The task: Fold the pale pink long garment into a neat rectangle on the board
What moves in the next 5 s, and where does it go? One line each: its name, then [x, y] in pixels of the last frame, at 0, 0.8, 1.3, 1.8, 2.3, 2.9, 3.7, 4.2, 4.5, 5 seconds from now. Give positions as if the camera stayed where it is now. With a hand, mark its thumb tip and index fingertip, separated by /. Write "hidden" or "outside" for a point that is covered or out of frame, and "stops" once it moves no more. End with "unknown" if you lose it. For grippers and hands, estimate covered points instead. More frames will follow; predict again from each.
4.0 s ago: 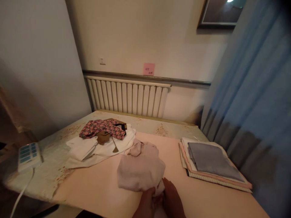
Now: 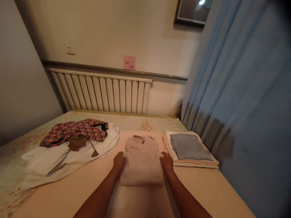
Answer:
pale pink long garment: [142, 161] [143, 184] [143, 189] [142, 186] [144, 186] [143, 188] [144, 187] [144, 186] [144, 188] [144, 189]
left hand: [125, 157]/[125, 152] outside outside outside outside outside [117, 214]/[116, 214] [116, 214]/outside [116, 214]/[117, 217] [121, 215]/[123, 212]
right hand: [161, 156]/[161, 152] outside outside/[176, 217] outside [188, 217]/outside outside outside outside outside outside

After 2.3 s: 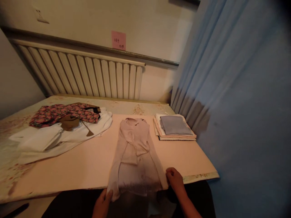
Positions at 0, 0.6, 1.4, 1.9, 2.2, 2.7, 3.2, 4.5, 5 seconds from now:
left hand: [112, 189]/[114, 187] [111, 189]/[110, 191] [114, 174]/[113, 175] [113, 175]/[113, 178] [113, 174]/[115, 177] [118, 174]/[119, 173] [124, 178]/[128, 171] [125, 157]/[123, 157] [122, 156]/[124, 154]
right hand: [169, 171]/[167, 173] [163, 172]/[162, 174] [160, 173]/[160, 177] [161, 173]/[160, 176] [161, 172]/[160, 176] [156, 173]/[154, 177] [154, 177]/[152, 179] [151, 170]/[150, 174] [151, 170]/[150, 173]

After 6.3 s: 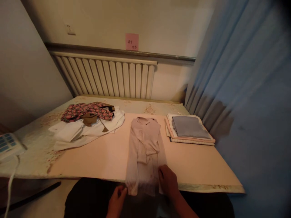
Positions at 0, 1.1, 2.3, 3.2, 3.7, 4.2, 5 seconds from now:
left hand: [128, 186]/[126, 188] [133, 185]/[135, 185] [132, 185]/[135, 185] [132, 186]/[135, 185] [131, 186]/[135, 187] stops
right hand: [161, 171]/[159, 174] [161, 170]/[160, 173] [159, 164]/[157, 165] [155, 166]/[154, 166] [144, 170]/[141, 172] [138, 179]/[134, 179] [138, 187]/[136, 186]

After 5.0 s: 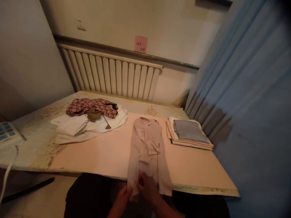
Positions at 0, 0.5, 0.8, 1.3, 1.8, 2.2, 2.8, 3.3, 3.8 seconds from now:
pale pink long garment: [148, 154] [149, 154] [149, 154] [149, 154] [149, 154] [149, 154] [148, 152] [146, 148] [146, 148]
left hand: [133, 186]/[136, 188] [134, 186]/[136, 187] [135, 187]/[135, 189] [136, 187]/[135, 190] [131, 187]/[132, 183] [134, 174]/[137, 169] [140, 155]/[142, 148] [140, 156]/[140, 146] [140, 158]/[141, 147]
right hand: [140, 185]/[138, 184] [145, 185]/[143, 185] [147, 184]/[146, 185] [148, 184]/[145, 184] [148, 186]/[144, 185] [148, 186]/[144, 186] [148, 188]/[144, 186] [148, 158]/[148, 161] [143, 139]/[142, 140]

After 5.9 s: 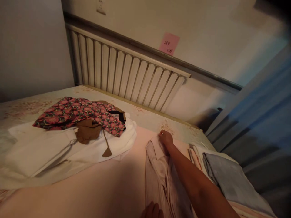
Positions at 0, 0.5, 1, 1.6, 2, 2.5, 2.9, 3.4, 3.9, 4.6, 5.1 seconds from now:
pale pink long garment: [165, 191] [166, 191] [167, 194] [168, 195] [169, 195] [170, 195] [170, 195] [169, 196] stops
right hand: [160, 137]/[159, 137] [154, 138]/[153, 139] [149, 142]/[150, 144] [152, 143]/[148, 142] unknown

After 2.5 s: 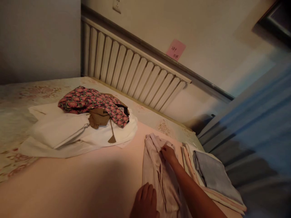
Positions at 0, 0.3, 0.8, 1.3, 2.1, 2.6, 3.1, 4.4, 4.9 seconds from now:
left hand: [155, 208]/[156, 190] [156, 209]/[156, 191] [155, 209]/[156, 191] [155, 208]/[156, 191] [157, 206]/[155, 192] [155, 200]/[155, 192] [155, 201]/[156, 193] [159, 211]/[157, 192] [160, 211]/[157, 192]
right hand: [163, 150]/[161, 151] [160, 154]/[161, 157] [156, 154]/[155, 156] [163, 147]/[161, 145] [148, 133]/[150, 131] [150, 136]/[148, 134] [149, 133]/[147, 131] [161, 145]/[160, 148] [160, 148]/[160, 152]

